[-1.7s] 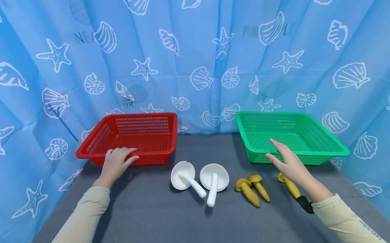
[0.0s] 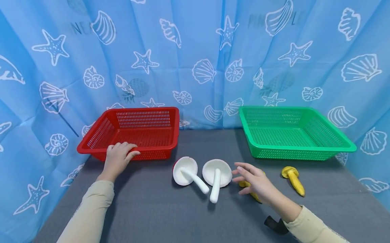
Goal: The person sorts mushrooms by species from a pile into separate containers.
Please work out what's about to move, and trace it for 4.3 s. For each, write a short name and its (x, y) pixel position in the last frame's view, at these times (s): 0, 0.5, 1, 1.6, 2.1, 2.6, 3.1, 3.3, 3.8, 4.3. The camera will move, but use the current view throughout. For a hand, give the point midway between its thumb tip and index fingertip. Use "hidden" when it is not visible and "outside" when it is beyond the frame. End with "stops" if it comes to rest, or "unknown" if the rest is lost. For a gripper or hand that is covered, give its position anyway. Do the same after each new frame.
red-capped mushroom with white stem: (217, 178) (217, 178) (217, 178) (213, 178) (215, 169) (211, 160) (208, 154) (205, 152) (199, 147) (191, 138)
right hand: (239, 166) (230, 174) (222, 180) (218, 181) (220, 170) (216, 162) (212, 156) (210, 154) (204, 148) (196, 140)

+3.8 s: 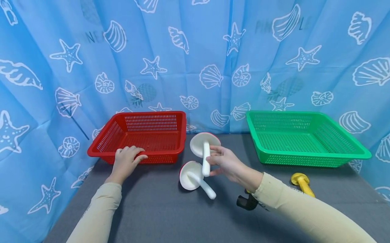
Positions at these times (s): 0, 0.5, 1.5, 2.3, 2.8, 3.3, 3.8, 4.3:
red-capped mushroom with white stem: (206, 151) (198, 142) (181, 131) (175, 125) (170, 123) (168, 126) (166, 127) (167, 133)
right hand: (210, 152) (202, 144) (186, 133) (180, 127) (174, 125) (173, 126) (171, 129) (168, 132)

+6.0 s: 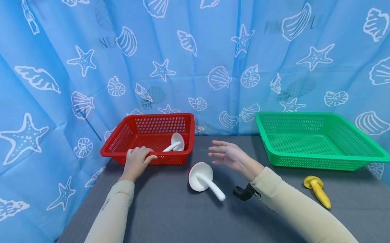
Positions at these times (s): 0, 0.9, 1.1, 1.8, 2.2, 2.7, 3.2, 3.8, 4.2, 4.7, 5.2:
red-capped mushroom with white stem: (205, 180) (205, 180) (205, 180) (205, 180) (204, 179) (202, 180) (202, 174) (195, 158) (190, 152) (184, 142) (177, 139)
right hand: (217, 145) (221, 164) (220, 168) (217, 175) (215, 180) (211, 181) (211, 173) (206, 158) (201, 151) (194, 143) (188, 139)

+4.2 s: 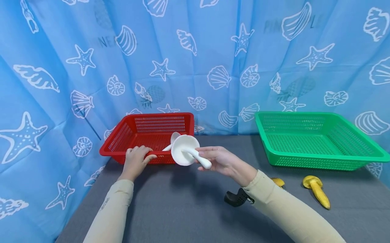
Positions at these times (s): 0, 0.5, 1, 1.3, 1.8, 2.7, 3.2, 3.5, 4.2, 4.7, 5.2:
red-capped mushroom with white stem: (189, 151) (182, 142) (176, 139) (173, 137) (167, 136) (152, 140) stops
left hand: (159, 154) (159, 155) (159, 154) (159, 154) (159, 153) (159, 153) (159, 153) (159, 154) (165, 156) (175, 163) (188, 169)
right hand: (200, 151) (193, 142) (187, 139) (183, 136) (178, 136) (180, 135) (195, 132) (208, 134) (243, 136) (266, 138) (285, 141)

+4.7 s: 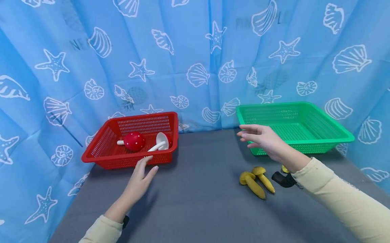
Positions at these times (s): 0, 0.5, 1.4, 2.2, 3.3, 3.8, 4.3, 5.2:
yellow mushroom: (252, 184) (252, 184) (252, 184) (252, 184) (252, 184) (252, 184) (252, 182) (244, 176)
left hand: (160, 162) (173, 167) (192, 172) (218, 181) (248, 186) (253, 187) (255, 185) (247, 177)
right hand: (243, 130) (261, 132) (277, 138) (287, 144) stops

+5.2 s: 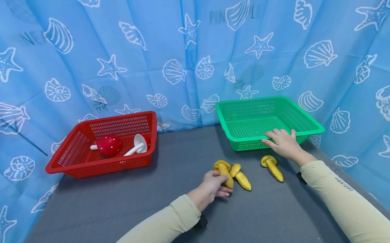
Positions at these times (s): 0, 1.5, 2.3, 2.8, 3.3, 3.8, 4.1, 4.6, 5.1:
yellow mushroom: (224, 173) (226, 137) (237, 125) (235, 122) (248, 122) stops
left hand: (227, 175) (230, 137) (238, 126) (236, 125) (232, 130) (224, 142) (223, 148) (224, 158) (230, 171)

